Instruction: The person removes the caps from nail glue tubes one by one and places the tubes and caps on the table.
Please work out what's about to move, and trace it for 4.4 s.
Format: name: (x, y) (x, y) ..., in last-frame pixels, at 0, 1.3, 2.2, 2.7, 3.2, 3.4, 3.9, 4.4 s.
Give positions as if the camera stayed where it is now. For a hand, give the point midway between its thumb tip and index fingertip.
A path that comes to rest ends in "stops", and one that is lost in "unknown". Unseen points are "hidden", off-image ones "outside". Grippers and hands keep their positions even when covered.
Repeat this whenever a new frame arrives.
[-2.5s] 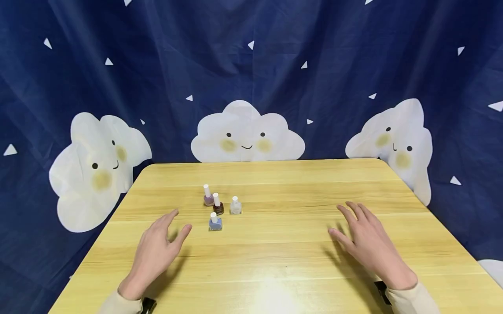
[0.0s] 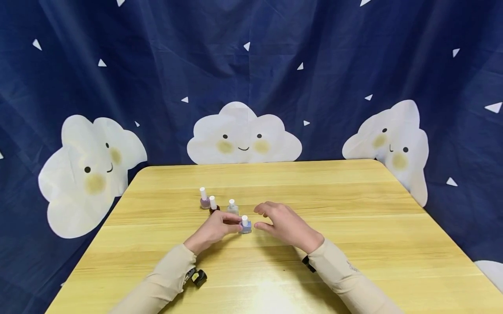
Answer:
blue nail polish bottle: (246, 228) (257, 228) stops
white nail polish cap with brush: (244, 220) (255, 219) stops
left hand: (242, 226) (252, 227) stops

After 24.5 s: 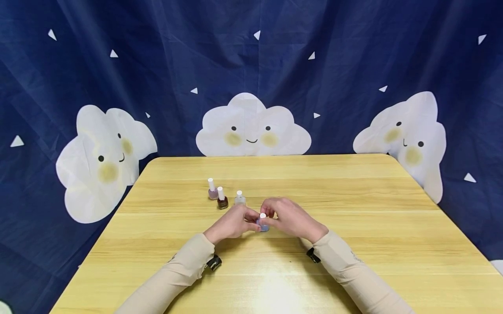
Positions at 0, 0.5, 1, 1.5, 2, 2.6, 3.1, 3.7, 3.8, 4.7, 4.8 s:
white nail polish cap with brush: (263, 216) (263, 216) (263, 216) (263, 216) (262, 216) (264, 213) (269, 214) (273, 220) (273, 220) (278, 210) (279, 207)
left hand: (262, 228) (262, 229) (262, 229) (262, 228) (261, 229) (262, 227) (262, 227) (261, 228) (262, 228) (262, 221) (264, 218)
right hand: (260, 222) (259, 223) (259, 221) (258, 221) (257, 220) (258, 218) (265, 217) (272, 224) (273, 225) (277, 213) (278, 211)

